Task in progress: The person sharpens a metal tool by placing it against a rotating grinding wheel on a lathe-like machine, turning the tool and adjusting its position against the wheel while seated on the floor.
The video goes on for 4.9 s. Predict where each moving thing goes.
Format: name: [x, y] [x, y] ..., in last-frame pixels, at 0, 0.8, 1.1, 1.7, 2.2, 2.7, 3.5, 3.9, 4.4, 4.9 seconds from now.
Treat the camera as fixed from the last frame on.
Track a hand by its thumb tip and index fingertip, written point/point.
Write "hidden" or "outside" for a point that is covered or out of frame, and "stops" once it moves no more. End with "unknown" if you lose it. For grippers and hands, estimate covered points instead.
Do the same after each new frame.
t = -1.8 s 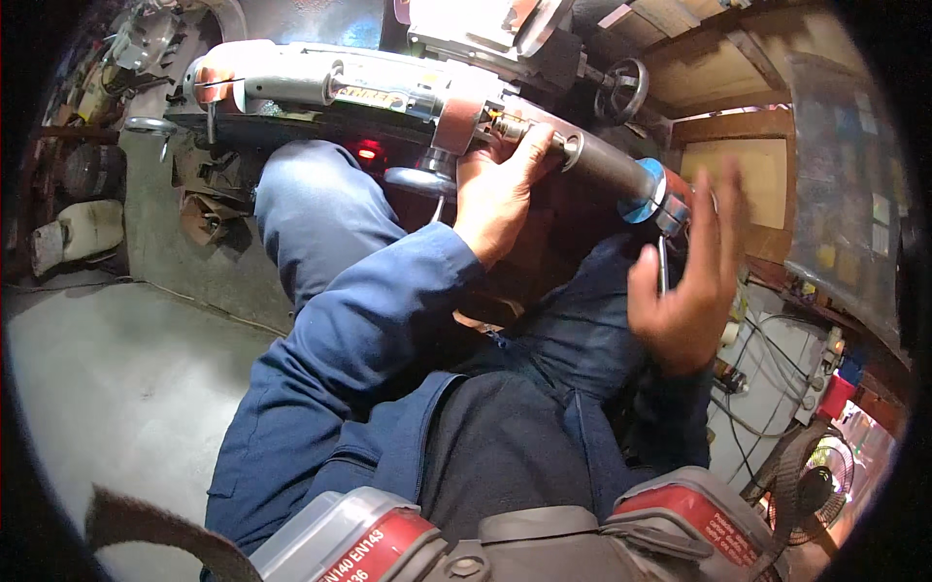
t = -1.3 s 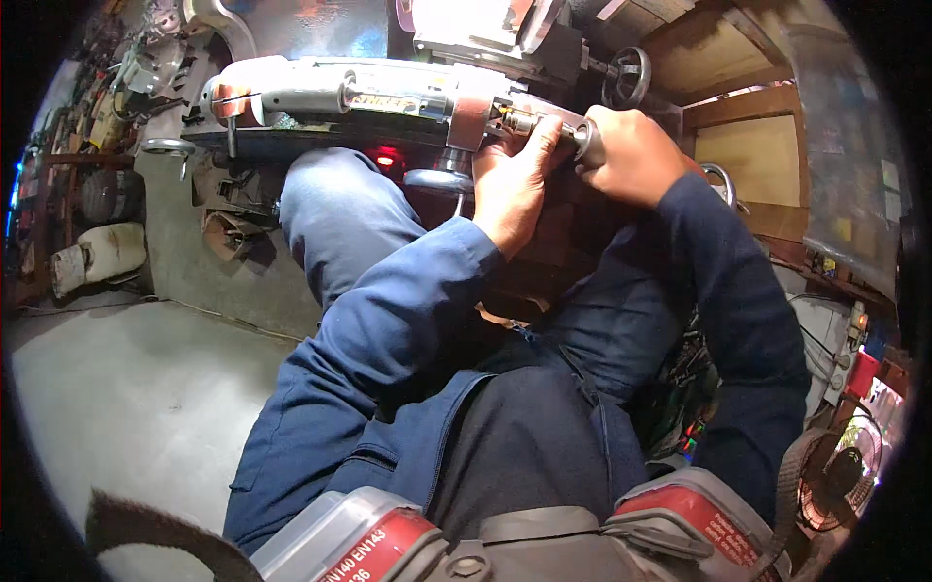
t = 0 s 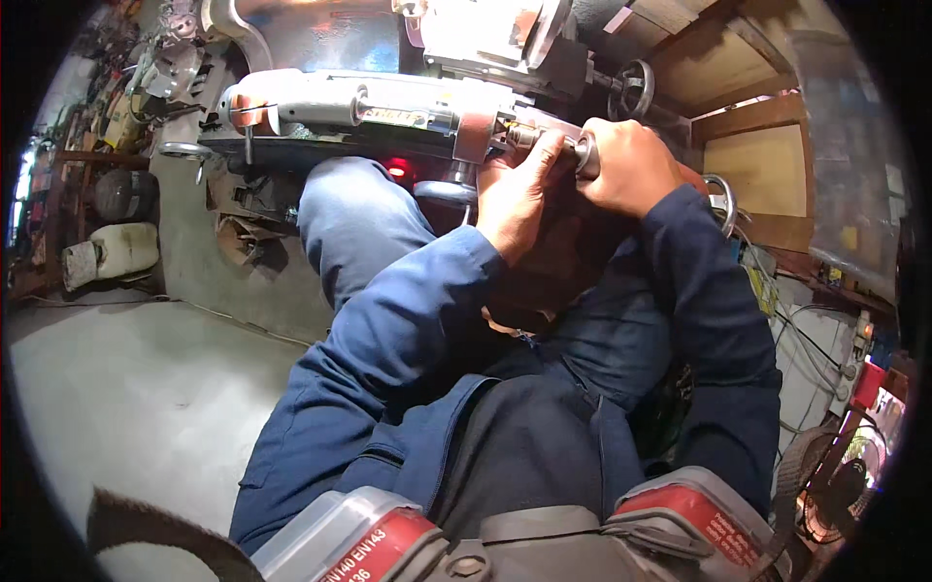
right hand: [585, 177]/[596, 147] [581, 175]/[587, 139] [581, 173]/[585, 140] [583, 170]/[590, 121] [625, 184]/[626, 135] [614, 187]/[617, 153] [614, 178]/[619, 152] [604, 177]/[613, 150] [629, 189]/[653, 125] [650, 278]/[675, 254]

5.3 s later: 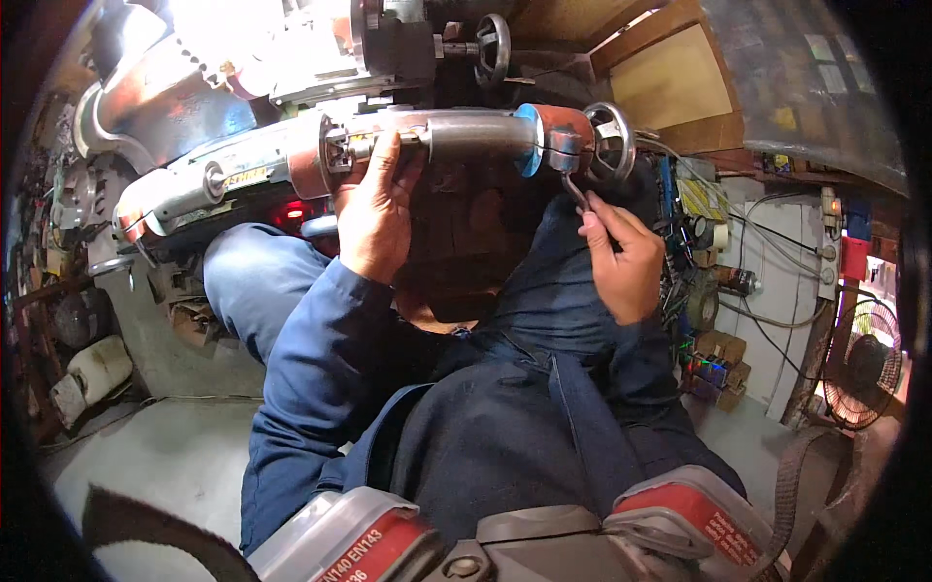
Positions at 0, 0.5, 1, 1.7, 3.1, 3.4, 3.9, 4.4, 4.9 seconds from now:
spoked chrome handwheel: [610, 143] [601, 125] [602, 125] [609, 144] stops
left hand: [388, 142]/[382, 124] [385, 140]/[392, 130] [391, 136]/[403, 126] [392, 134]/[393, 124] [320, 182]/[285, 152] [282, 176]/[272, 150] [255, 152]/[256, 143] [215, 215]/[187, 206] [218, 322]/[201, 321]
right hand: [584, 222]/[592, 196] [572, 194]/[555, 177] [558, 197]/[560, 182] [530, 208]/[519, 165] [412, 159]/[402, 130] [438, 195]/[464, 89] [591, 261]/[635, 224] [668, 272]/[675, 269] [676, 298]/[676, 295]

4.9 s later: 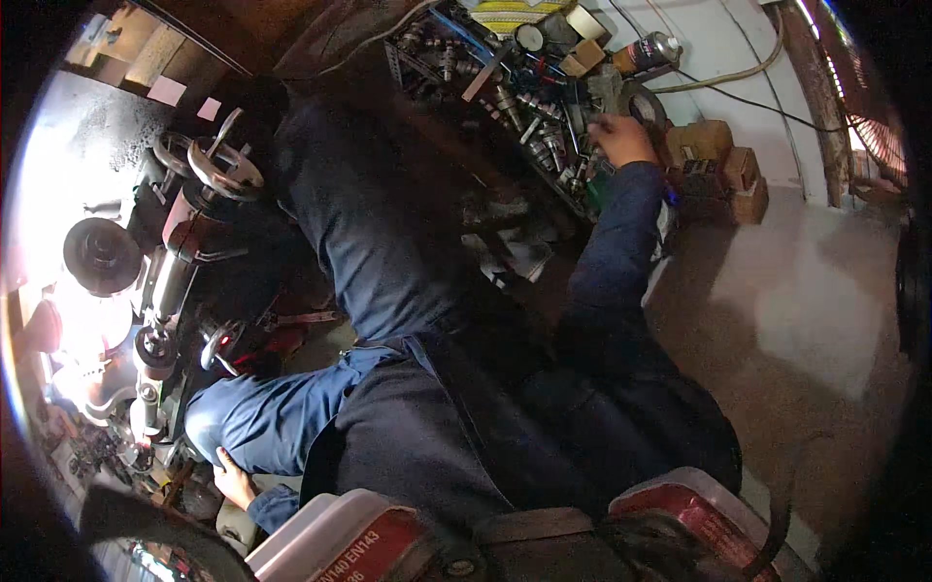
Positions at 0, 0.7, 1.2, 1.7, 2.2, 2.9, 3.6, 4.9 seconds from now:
short steel camshaft: hidden [431, 52] [255, 139] [136, 380] [159, 386] [166, 364] [163, 366] [148, 374]
left hand: [222, 446]/[222, 449] [223, 434]/[211, 449] [239, 344]/[245, 314] [144, 376]/[131, 342] [162, 386]/[154, 379] [164, 359]/[159, 352] [165, 363]/[158, 352] [155, 364]/[149, 359]
right hand: [592, 129]/[596, 124] [434, 56]/[436, 32] [266, 160]/[257, 107] [162, 382]/[124, 373] [177, 368]/[141, 357] [189, 350]/[161, 347] [146, 349]/[116, 343] [144, 355]/[138, 357]

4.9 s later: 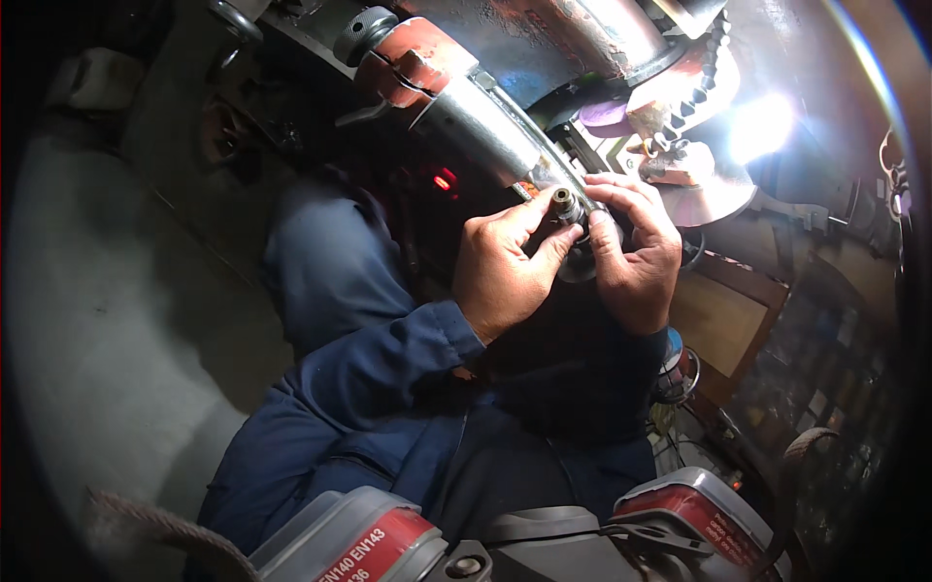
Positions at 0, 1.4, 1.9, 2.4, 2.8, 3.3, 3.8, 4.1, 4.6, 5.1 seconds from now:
short steel camshaft: [568, 208] [547, 196] [556, 201] [549, 204] [549, 204] [549, 204] [549, 204] [549, 204] [549, 204] [562, 209]
left hand: [572, 227]/[564, 188] [188, 12]/[295, 3] [247, 5]/[341, 34] outside outside outside outside outside outside/[407, 5] [554, 222]/[598, 177]
right hand: [596, 217]/[592, 193] [546, 212]/[560, 181] [555, 212]/[569, 178] [700, 383]/[736, 387] [642, 404]/[640, 409] [695, 370]/[705, 359] [692, 380]/[703, 366] [693, 381]/[703, 367] [695, 376]/[703, 364] [694, 373]/[702, 359]

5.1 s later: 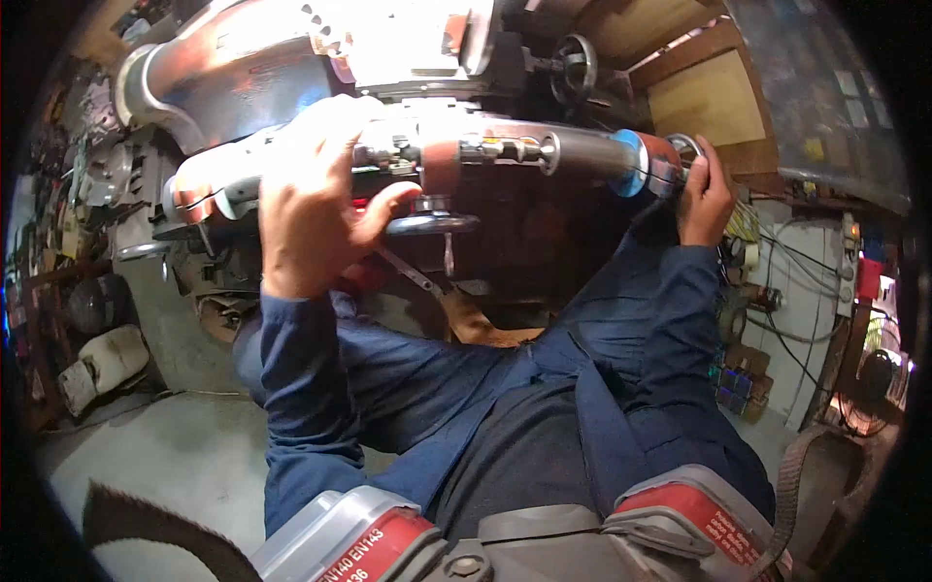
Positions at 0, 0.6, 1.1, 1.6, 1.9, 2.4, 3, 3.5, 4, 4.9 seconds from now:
short steel camshaft: [370, 154] [389, 147] [391, 146] [355, 88] stops
spoked chrome handwheel: [683, 164] [685, 167] [686, 168] [690, 167] [688, 160] [693, 126] [687, 133] [684, 124] stops
left hand: [374, 168]/[351, 110] [406, 178]/[401, 116] [411, 180]/[397, 124] [207, 158]/[168, 140] [207, 160]/[190, 139] [222, 80]/[222, 72] [166, 173]/[182, 165] [288, 180]/[282, 189] [253, 184]/[251, 187] [223, 73]/[224, 62]
right hand: [702, 157]/[701, 138] [700, 154]/[699, 138] [699, 151]/[696, 137] [704, 167]/[716, 140] [655, 167]/[668, 129] [722, 106]/[689, 98] [622, 67]/[569, 66] [703, 100]/[663, 81] [706, 108]/[661, 84] [700, 94]/[669, 89]

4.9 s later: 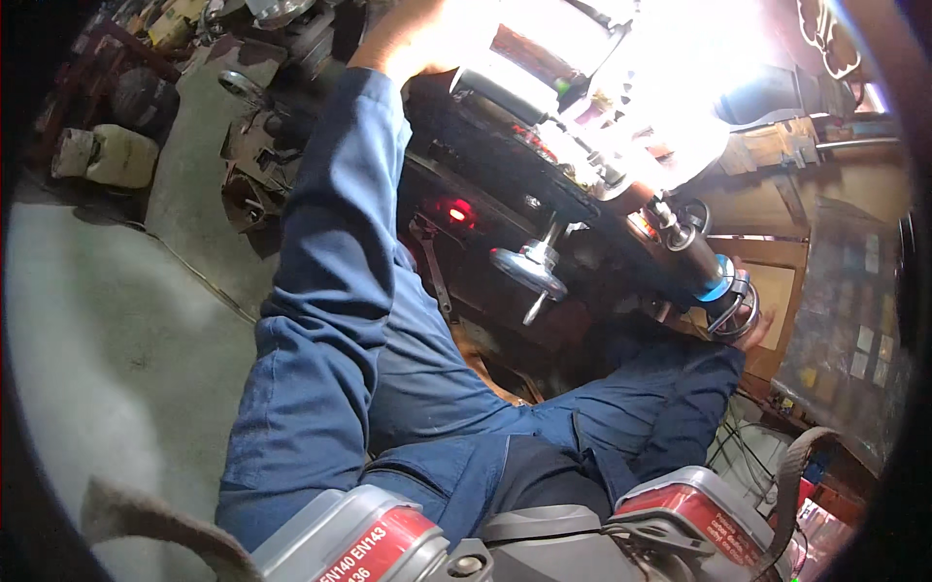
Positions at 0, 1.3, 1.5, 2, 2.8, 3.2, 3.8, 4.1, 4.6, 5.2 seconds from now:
left hand: [482, 24]/[484, 15] [348, 38]/[356, 40] [421, 130]/[425, 136] [414, 119]/[416, 124] [326, 242]/[307, 224] [314, 282]/[281, 247] [321, 256]/[297, 238] [308, 258]/[283, 241] [295, 277]/[262, 242] [335, 264]/[319, 244]
right hand: [757, 294]/[737, 277] [633, 292]/[624, 279] [447, 165]/[430, 169] [420, 142]/[414, 137] [384, 352]/[389, 309] [733, 321]/[757, 310] [745, 297]/[746, 277] [748, 309]/[755, 286] [750, 304]/[741, 283] [745, 321]/[748, 299]

